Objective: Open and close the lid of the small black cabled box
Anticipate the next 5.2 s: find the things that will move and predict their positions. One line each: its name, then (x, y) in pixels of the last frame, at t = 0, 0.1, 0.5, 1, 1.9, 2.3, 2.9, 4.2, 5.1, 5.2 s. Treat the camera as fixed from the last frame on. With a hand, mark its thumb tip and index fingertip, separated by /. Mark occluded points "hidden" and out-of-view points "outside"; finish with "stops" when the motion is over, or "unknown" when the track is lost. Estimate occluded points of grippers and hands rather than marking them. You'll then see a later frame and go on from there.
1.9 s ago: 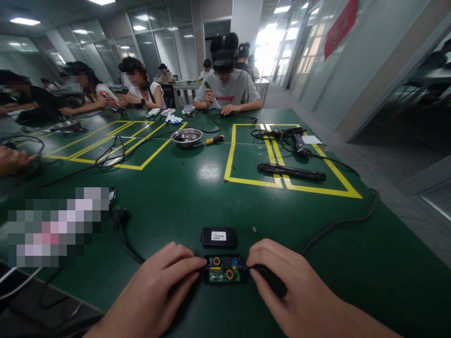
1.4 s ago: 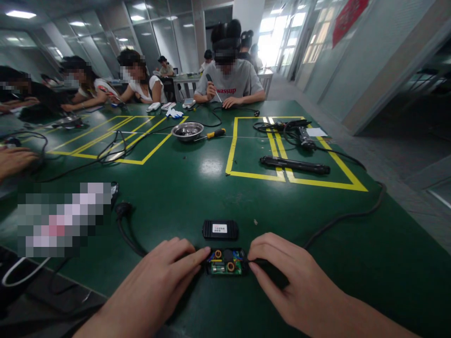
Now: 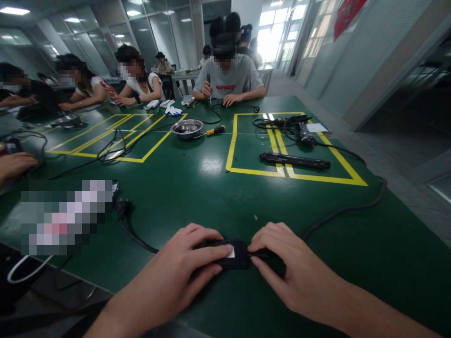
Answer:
black box lid with white label: (228, 253) (229, 253) (222, 229) (219, 227) (219, 227) (219, 227) (217, 226) (219, 232) (220, 231) (216, 228)
left hand: (216, 265)/(243, 253) (219, 265)/(244, 251) (213, 239)/(226, 231) (205, 259)/(217, 248) (204, 255)/(217, 260) (202, 254)/(205, 268) (208, 232)/(222, 224) (204, 261)/(218, 257) (211, 240)/(229, 235) (210, 235)/(224, 227)
right hand: (258, 253)/(250, 257) (257, 254)/(250, 258) (260, 254)/(253, 256) (249, 261)/(238, 255) (257, 254)/(251, 264) (257, 254)/(253, 266) (260, 256)/(252, 262) (251, 262)/(240, 256) (258, 253)/(255, 267) (257, 252)/(253, 264)

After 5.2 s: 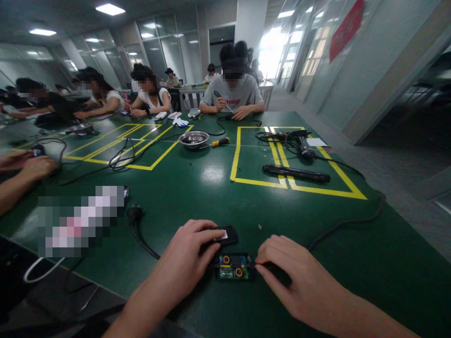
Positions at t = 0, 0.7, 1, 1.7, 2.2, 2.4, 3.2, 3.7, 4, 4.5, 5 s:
black box lid with white label: (221, 236) (235, 262) (230, 244) (226, 237) (226, 237) (227, 236) (237, 264) (228, 239) stops
left hand: (215, 242)/(229, 235) (226, 276)/(249, 263) (218, 254)/(232, 244) (213, 264)/(221, 261) (215, 263)/(223, 263) (217, 250)/(230, 246) (224, 276)/(246, 263) (218, 248)/(228, 240) (213, 271)/(222, 265) (210, 265)/(220, 271) (221, 243)/(233, 233)
right hand: (262, 261)/(259, 272) (266, 263)/(256, 267) (265, 264)/(257, 263) (258, 268)/(248, 267) (262, 262)/(254, 272) (262, 263)/(255, 272) (257, 278)/(245, 260) (260, 267)/(251, 268) (260, 270)/(249, 267) (262, 263)/(257, 273) (263, 261)/(253, 264)

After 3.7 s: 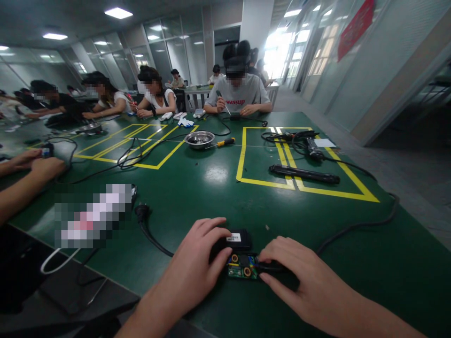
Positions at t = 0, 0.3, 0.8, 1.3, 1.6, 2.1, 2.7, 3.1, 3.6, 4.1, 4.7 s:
black box lid with white label: (234, 238) (232, 239) (232, 239) (231, 236) (233, 239) (225, 225) (248, 263) (245, 262) (240, 262) stops
left hand: (224, 247)/(235, 239) (219, 269)/(228, 263) (217, 263)/(226, 269) (227, 242)/(239, 233) (224, 240)/(237, 235) (217, 234)/(227, 222) (236, 274)/(255, 261) (232, 273)/(251, 262) (230, 276)/(251, 256) (230, 275)/(250, 259) (232, 274)/(250, 260)
right hand: (267, 267)/(258, 268) (267, 270)/(256, 267) (269, 263)/(264, 273) (270, 261)/(260, 264) (270, 267)/(262, 263) (267, 272)/(256, 257) (264, 274)/(248, 255) (263, 277)/(248, 252) (258, 279)/(248, 259) stops

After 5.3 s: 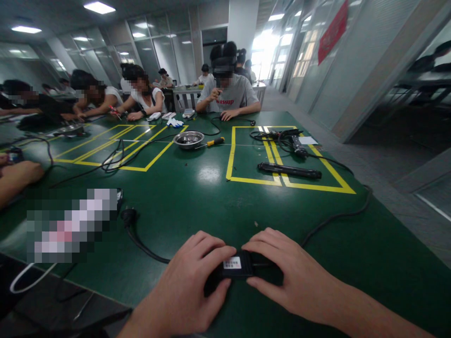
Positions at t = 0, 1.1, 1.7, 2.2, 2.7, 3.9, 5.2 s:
black box lid with white label: (233, 264) (235, 264) (225, 239) (225, 240) (225, 240) (225, 239) (233, 261)
left hand: (224, 276)/(242, 257) (225, 278)/(241, 260) (210, 250)/(220, 252) (212, 268)/(222, 269) (211, 265)/(221, 270) (208, 244)/(225, 240) (218, 271)/(237, 256)
right hand: (252, 276)/(240, 259) (255, 276)/(240, 254) (257, 261)/(250, 268) (255, 262)/(246, 267) (259, 260)/(251, 270) (257, 263)/(250, 272) (249, 270)/(239, 256)

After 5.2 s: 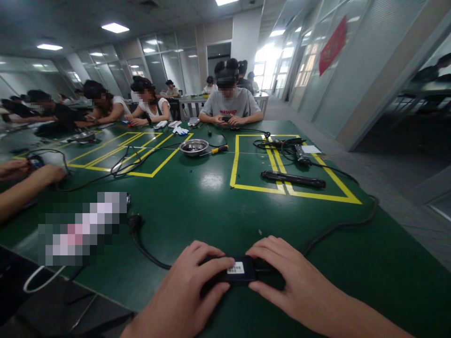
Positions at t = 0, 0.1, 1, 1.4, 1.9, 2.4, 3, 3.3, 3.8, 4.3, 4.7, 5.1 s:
black box lid with white label: (236, 269) (235, 267) (228, 243) (228, 243) (229, 243) (239, 268) (236, 269) (235, 268) (228, 240) (229, 244) stops
left hand: (221, 279)/(241, 263) (223, 279)/(241, 265) (216, 274)/(226, 273) (215, 271)/(226, 275) (220, 248)/(236, 242) (227, 281)/(251, 269) (224, 283)/(249, 267) (225, 283)/(247, 269) (219, 249)/(235, 240) (213, 273)/(222, 273) (216, 270)/(223, 274) (219, 257)/(234, 256)
right hand: (253, 280)/(242, 264) (255, 280)/(242, 261) (258, 274)/(252, 277) (260, 272)/(254, 279) (258, 266)/(252, 275) (258, 284)/(245, 257) (252, 283)/(240, 264) (252, 283)/(240, 265) (258, 275)/(251, 271) (259, 271)/(251, 273) (258, 273)/(252, 276) (259, 271)/(251, 278)

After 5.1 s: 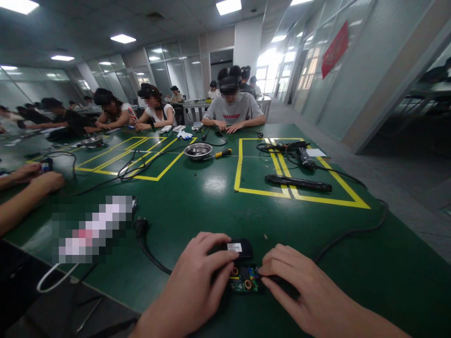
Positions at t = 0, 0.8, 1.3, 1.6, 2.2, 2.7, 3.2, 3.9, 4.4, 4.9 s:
black box lid with white label: (235, 249) (244, 277) (243, 277) (239, 263) (236, 254) (236, 254) (236, 249) (242, 278) (243, 279) (234, 249)
black cabled box base with circuit board: (242, 279) (245, 287) (244, 285) (242, 283) (242, 282) (244, 282) (243, 281) (243, 287) (243, 288) (241, 282)
left hand: (225, 262)/(240, 262) (231, 286)/(252, 275) (228, 288)/(249, 279) (225, 275)/(235, 253) (218, 274)/(227, 280) (221, 279)/(230, 284) (223, 258)/(241, 251) (228, 289)/(250, 272) (228, 291)/(249, 277) (220, 258)/(231, 250)
right hand: (266, 277)/(258, 285) (267, 296)/(250, 265) (262, 290)/(248, 276) (264, 289)/(252, 262) (266, 280)/(260, 284) (270, 279)/(261, 284) (268, 277)/(263, 284) (261, 294)/(248, 276) (262, 294)/(248, 276) (266, 289)/(259, 279)

